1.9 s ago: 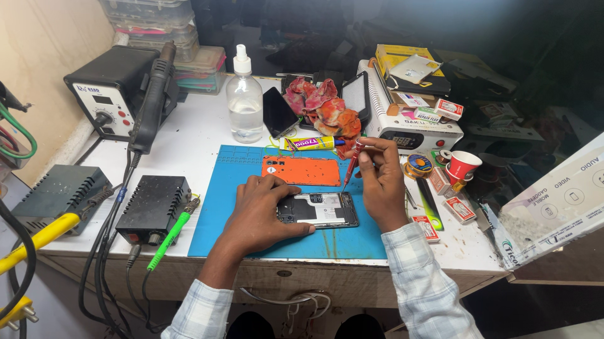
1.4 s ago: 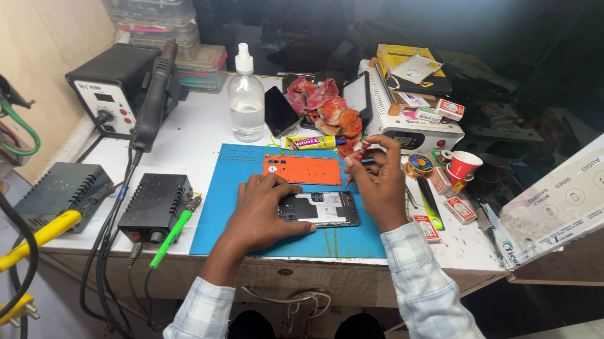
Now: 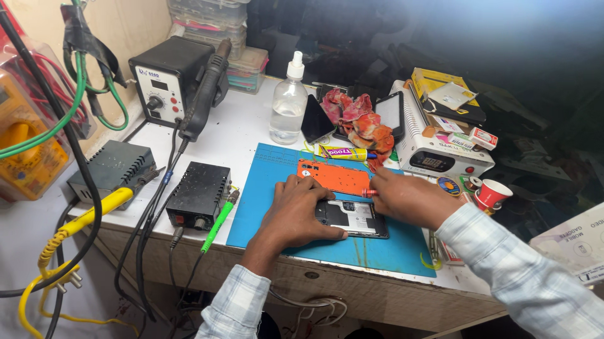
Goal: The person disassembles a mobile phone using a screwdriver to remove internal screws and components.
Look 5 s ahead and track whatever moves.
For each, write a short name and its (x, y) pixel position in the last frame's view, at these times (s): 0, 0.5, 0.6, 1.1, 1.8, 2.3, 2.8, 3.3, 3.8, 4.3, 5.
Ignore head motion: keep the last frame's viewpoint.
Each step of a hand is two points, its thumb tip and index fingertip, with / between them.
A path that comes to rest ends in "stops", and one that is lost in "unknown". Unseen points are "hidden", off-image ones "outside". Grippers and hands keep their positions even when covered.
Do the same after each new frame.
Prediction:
red precision screwdriver: (376, 193) (353, 170) (357, 167) (417, 210) (406, 208) (400, 203) (394, 224) (388, 218) (395, 217) (387, 214) (372, 207)
small black phone speaker cover: (380, 222) (380, 222) (380, 222) (383, 217) (382, 215) (380, 213) (375, 207) (373, 209) (371, 212) (369, 209) hidden
left hand: (342, 242)/(328, 200) (342, 241)/(329, 201) (342, 242)/(329, 201) (344, 240)/(338, 190) (343, 239)/(337, 190) (341, 237)/(334, 187) (341, 236)/(329, 193) (344, 238)/(327, 199) (341, 238)/(325, 199) (343, 239)/(325, 202) (342, 243)/(326, 205)
right hand: (374, 204)/(380, 191) (350, 175)/(354, 168) (354, 176)/(357, 168) (399, 201)/(400, 198) (390, 206)/(390, 194) (382, 204)/(385, 192) (374, 226)/(379, 213) (380, 222)/(378, 211) (383, 219)/(382, 211) (379, 221)/(381, 210) (374, 227)/(385, 211)

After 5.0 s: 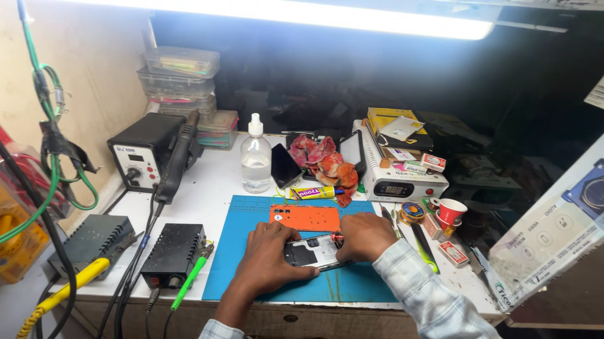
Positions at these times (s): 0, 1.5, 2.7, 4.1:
red precision screwdriver: (341, 237) (354, 224) (323, 221) (358, 235)
right hand: (345, 256)/(354, 239) (343, 231)/(344, 224) (331, 246)/(338, 224) (346, 246)/(356, 248)

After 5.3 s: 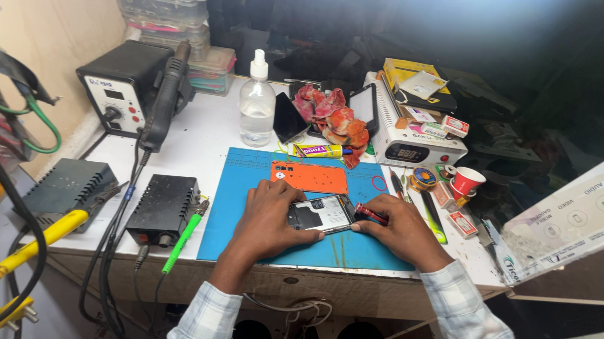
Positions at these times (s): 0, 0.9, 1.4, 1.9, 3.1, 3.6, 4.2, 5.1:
red precision screwdriver: (375, 217) (362, 237) (367, 218) (368, 173) (379, 187) (375, 189) (373, 189) (389, 171)
small black phone speaker cover: (348, 208) (345, 206) (346, 204) (351, 187) (354, 185) (350, 189) (352, 194) (341, 191)
left hand: (319, 241)/(300, 203) (318, 243)/(300, 204) (318, 241)/(298, 203) (319, 242)/(298, 203) (350, 192)/(344, 186) (347, 188)/(341, 188) (351, 189)/(345, 183) (349, 190)/(340, 185)
right hand: (355, 229)/(362, 213) (371, 230)/(354, 209) (371, 222)/(354, 201) (353, 182)/(350, 167) (362, 182)/(361, 176) (358, 183)/(359, 177) (357, 183)/(354, 177) (371, 179)/(375, 171)

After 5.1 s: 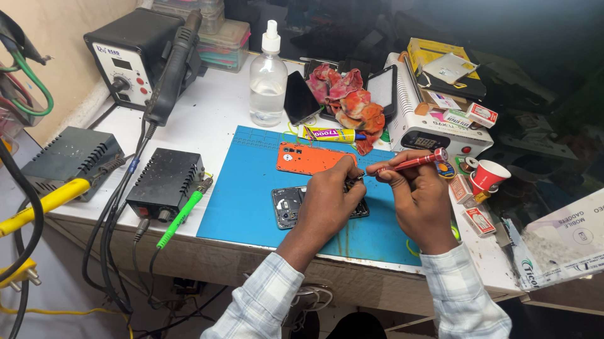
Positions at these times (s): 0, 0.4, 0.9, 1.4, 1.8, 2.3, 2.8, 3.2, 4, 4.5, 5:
red precision screwdriver: (408, 164) (395, 165) (388, 175) (424, 166) (395, 185) (395, 186) (399, 186) (403, 187) (400, 189) (407, 174) (415, 183)
opened smartphone with exposed internals: (319, 203) (319, 203) (319, 203) (319, 203) (319, 203) (325, 204) (326, 203) (329, 202) (329, 205) (330, 209) (328, 210)
small black phone speaker cover: (353, 182) (352, 183) (359, 176) (390, 193) stops
left hand: (362, 182)/(352, 175) (362, 183)/(352, 177) (361, 169)/(357, 167) (349, 152)/(350, 166) (343, 150)/(343, 164) (327, 227)/(304, 186) (327, 230)/(312, 177) (329, 229)/(315, 179) (328, 232)/(315, 179) (327, 236)/(315, 181) (321, 237)/(302, 182)
right hand: (387, 171)/(392, 163) (377, 175)/(382, 166) (367, 184)/(369, 173) (404, 170)/(410, 172) (381, 181)/(388, 180) (384, 182)/(391, 178) (386, 180)/(392, 179) (390, 180)/(395, 178) (387, 183)/(393, 181) (412, 180)/(405, 166) (406, 182)/(408, 179)

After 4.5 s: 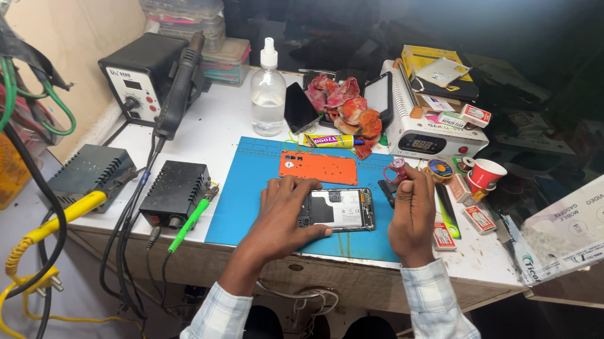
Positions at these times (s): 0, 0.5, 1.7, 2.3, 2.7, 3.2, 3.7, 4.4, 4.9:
red precision screwdriver: (400, 173) (409, 182) (326, 201) (326, 195) (322, 190) (337, 181) (331, 183) (365, 178) (362, 183)
opened smartphone with exposed internals: (330, 210) (328, 212) (321, 219) (321, 218) (322, 217) (325, 215) (323, 215) (323, 215) (319, 211)
left hand: (328, 236)/(315, 184) (322, 237)/(303, 186) (298, 240)/(287, 191) (300, 240)/(291, 192) (311, 245)/(300, 198) (314, 246)/(304, 201) (312, 245)/(305, 199) (302, 244)/(300, 182) (299, 238)/(295, 185)
right hand: (405, 179)/(398, 166) (401, 181)/(402, 178) (315, 215)/(320, 201) (318, 206)/(328, 189) (316, 197)/(321, 185) (330, 185)/(332, 182) (322, 185)/(329, 185) (356, 175)/(366, 175) (350, 179)/(366, 177)

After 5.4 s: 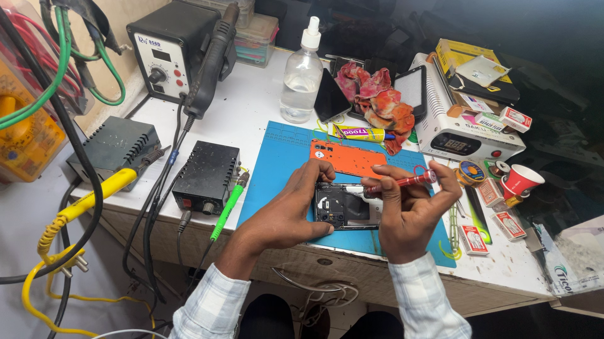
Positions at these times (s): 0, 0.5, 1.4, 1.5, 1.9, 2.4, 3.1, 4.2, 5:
red precision screwdriver: (396, 183) (359, 182) (339, 171) (338, 168) (341, 161) (347, 162) (341, 162) (340, 162) (356, 160)
opened smartphone with exposed internals: (357, 207) (357, 210) (362, 201) stops
left hand: (331, 233)/(330, 177) (334, 231)/(325, 172) (339, 225)/(330, 172) (339, 218)/(332, 169) stops
right hand: (388, 180)/(423, 167) (343, 189)/(374, 167) (332, 182)/(347, 150) (334, 175)/(344, 146) (335, 166)/(351, 136) (339, 167)/(358, 139) (338, 168)/(351, 136) (340, 168)/(349, 137) (351, 162)/(378, 134)

